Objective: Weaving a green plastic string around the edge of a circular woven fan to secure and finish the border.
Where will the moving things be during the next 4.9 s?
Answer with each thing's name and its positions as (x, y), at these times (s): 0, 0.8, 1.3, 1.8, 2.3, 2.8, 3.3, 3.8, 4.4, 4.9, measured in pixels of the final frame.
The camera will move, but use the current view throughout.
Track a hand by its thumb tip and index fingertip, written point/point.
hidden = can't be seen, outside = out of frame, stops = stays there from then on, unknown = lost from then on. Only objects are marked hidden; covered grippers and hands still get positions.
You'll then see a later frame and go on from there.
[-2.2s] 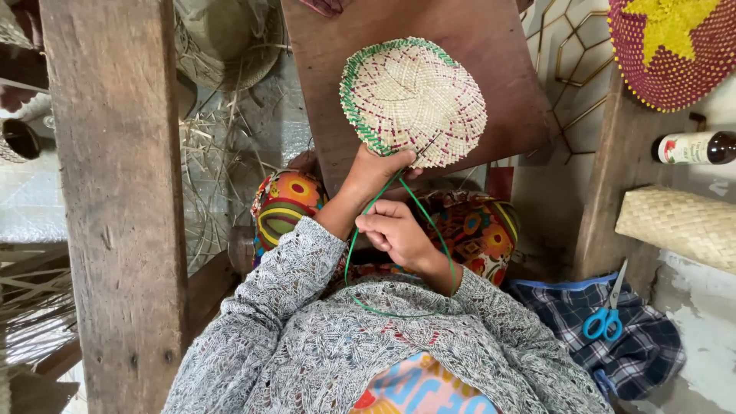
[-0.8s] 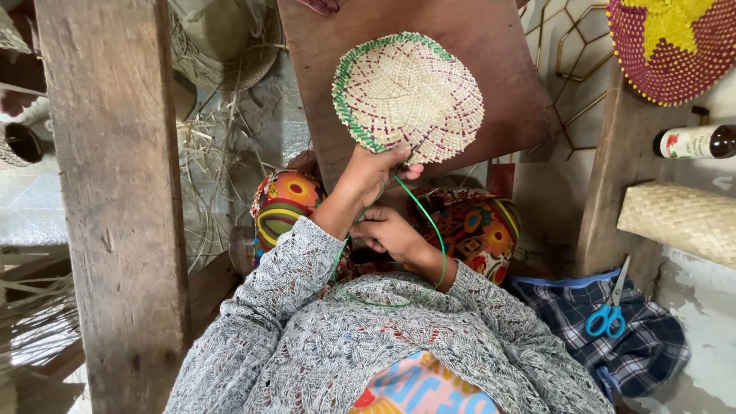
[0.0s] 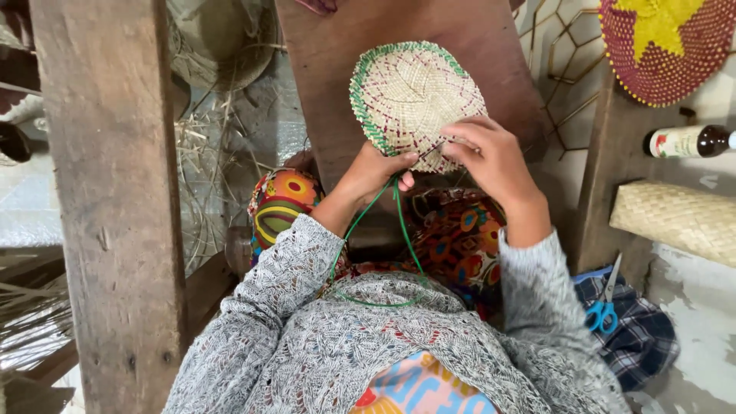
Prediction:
round woven straw fan: (419, 106) (406, 100) (395, 99) (398, 97) (392, 95) (393, 96) (389, 99) (383, 112) stops
green plastic string: (405, 230) (360, 211) (364, 194) (421, 129) (408, 102) (402, 98) (439, 77) (448, 111) (441, 112) (431, 128)
thin metal needle: (432, 148) (416, 144) (422, 126) (423, 128) (423, 129) (422, 130) (432, 132) (419, 156) (416, 158) (409, 163)
left hand: (418, 156)/(413, 152) (400, 157)/(400, 154) (394, 154)/(392, 146) (394, 152)/(386, 135) (394, 148)/(391, 137) (394, 151)/(392, 140) (401, 154)/(396, 138) (398, 165)/(396, 153) stops
right hand: (441, 146)/(442, 132) (429, 151)/(434, 150) (438, 128)/(431, 133) unknown

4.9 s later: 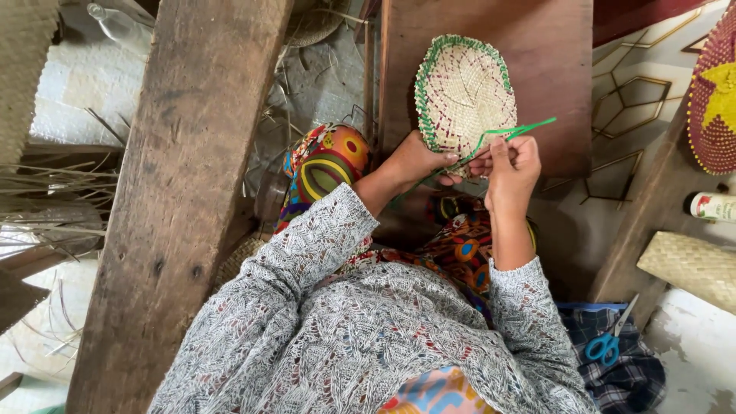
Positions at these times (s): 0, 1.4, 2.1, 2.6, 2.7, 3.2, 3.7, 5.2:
round woven straw fan: (466, 103) (476, 107) (477, 111) (472, 121) (470, 117) (479, 116) (479, 113) (490, 112)
green plastic string: (508, 131) (520, 135) (508, 125) (498, 146) (496, 140) (530, 133) (525, 125) (574, 110)
thin metal needle: (471, 160) hidden (456, 180) hidden hidden hidden hidden (469, 173)
left hand: (464, 155)/(460, 146) (474, 160)/(467, 159) (463, 164)/(461, 172) (444, 170)/(439, 181) (454, 166)/(449, 177) (469, 170)/(467, 175) (462, 156)/(460, 165) (481, 154)/(470, 167)
right hand: (502, 139)/(505, 148) (463, 197)/(465, 192) (508, 202)/(506, 201) (449, 200)/(455, 189) (499, 194)/(506, 168) (490, 162)/(488, 177) (523, 154)/(519, 163) (452, 190)/(453, 192)

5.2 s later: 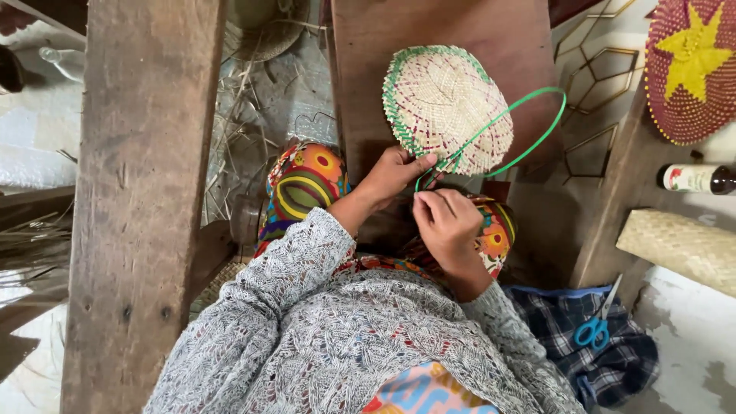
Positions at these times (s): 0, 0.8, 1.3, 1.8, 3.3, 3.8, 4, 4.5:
round woven straw fan: (447, 109) (454, 117) (451, 111) (433, 108) (433, 97) (435, 105) stops
green plastic string: (529, 98) (548, 92) (542, 92) (537, 80) (507, 107) (518, 77) (509, 79) (537, 52)
thin metal needle: (435, 173) (447, 175) hidden hidden (442, 173) (437, 178) (444, 165) (466, 121)
left hand: (444, 153)/(435, 167) (442, 163)/(437, 169) (433, 178)/(432, 167) (442, 165)/(436, 162) (431, 161)/(422, 155) (432, 168)/(429, 166) stops
right hand: (420, 192)/(420, 194) (449, 178)/(443, 198) (445, 174)/(445, 190) (445, 190)/(451, 199) (438, 168)/(438, 167) (491, 138)/(494, 134) (465, 131)/(471, 133) (478, 92)/(489, 101)

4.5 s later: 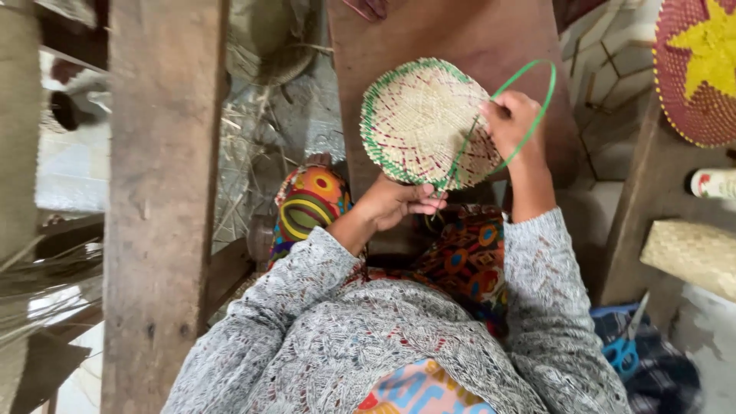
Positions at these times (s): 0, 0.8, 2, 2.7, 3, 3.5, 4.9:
round woven straw fan: (430, 123) (436, 124) (443, 133) (436, 126) (430, 122) (418, 126) (428, 127)
green plastic string: (535, 63) (480, 146) (548, 97) (570, 119) (573, 129) (557, 163) (444, 88)
thin metal needle: (469, 136) hidden (445, 208) (442, 205) (437, 203) (429, 207) (441, 205)
left hand: (434, 187)/(433, 183) (437, 180)/(431, 180) (439, 198)/(441, 199) (436, 198)/(438, 195) (435, 198)/(434, 193) (432, 198)/(425, 186) (439, 200)/(437, 189)
right hand: (480, 106)/(491, 114) (438, 192)/(446, 193) (464, 175)/(471, 168) (468, 152)/(479, 151) (470, 146)/(479, 148) (461, 192)/(459, 195) (453, 175)/(462, 177)

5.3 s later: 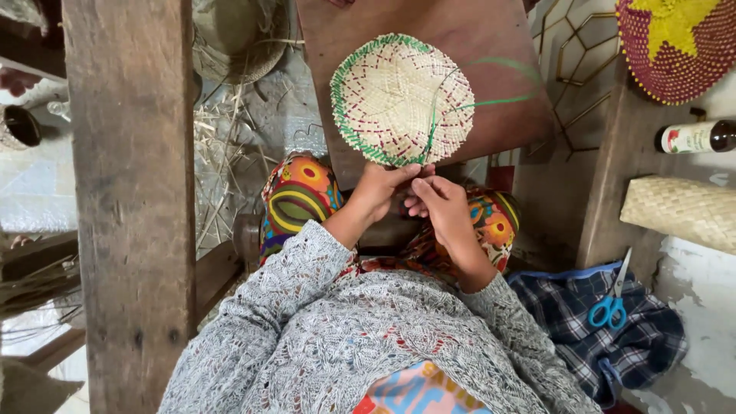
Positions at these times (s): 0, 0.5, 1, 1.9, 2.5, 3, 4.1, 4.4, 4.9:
green plastic string: (489, 101) (486, 88) (492, 95) (423, 149) (404, 195) (408, 191) (409, 189) (409, 189) (401, 209)
thin metal needle: (420, 176) hidden hidden (405, 190) (411, 204) (414, 204) (413, 194) (414, 193) (420, 160)
left hand: (425, 170)/(419, 158) (412, 162)/(412, 157) (407, 166)/(403, 167) (413, 167)/(409, 159) (418, 170)/(412, 161) (422, 169)/(417, 161) (421, 177)/(414, 165) (422, 167)/(411, 161) (422, 162)/(409, 153)
right hand: (415, 182)/(409, 191) (401, 210)/(401, 223) (407, 183)/(407, 181) (388, 223)/(388, 214) (403, 215)/(406, 199) (407, 215)/(408, 201) (411, 198)/(412, 189) (409, 197)/(409, 191) (413, 187)/(415, 184)

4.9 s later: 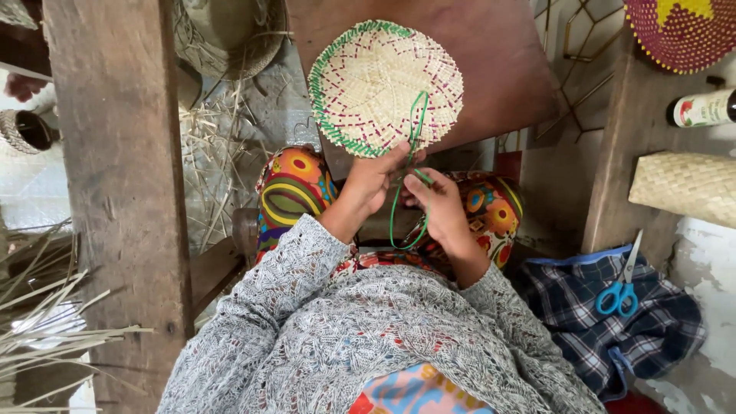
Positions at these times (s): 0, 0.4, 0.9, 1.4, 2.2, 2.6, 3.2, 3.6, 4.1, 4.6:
round woven straw fan: (385, 89) (384, 91) (388, 84) (391, 80) (376, 75) (388, 78) (378, 76) (387, 76) (395, 75) (384, 74)
green plastic string: (396, 201) (382, 220) (417, 262) (427, 247) (429, 245) (429, 245) (426, 244) (426, 243) (427, 241) (367, 203)
thin metal needle: (413, 149) (408, 137) (414, 120) (417, 131) (402, 127) hidden hidden hidden hidden (413, 115)
left hand: (415, 151)/(402, 143) (414, 142)/(403, 130) (407, 151)/(396, 141) (400, 148)/(390, 137) (392, 141)/(386, 138) (410, 141)/(398, 141) (394, 145)/(386, 143) (406, 145)/(395, 153) (401, 141)/(390, 148) (404, 136)/(396, 127)
right hand: (407, 178)/(409, 175) (378, 214)/(380, 216) (388, 172)/(389, 180) (427, 136)/(426, 131) (405, 128)/(412, 136) (405, 139)/(409, 141) (406, 127)/(404, 125) (409, 134)/(412, 138) (409, 140)/(408, 138) (380, 178)/(381, 182)

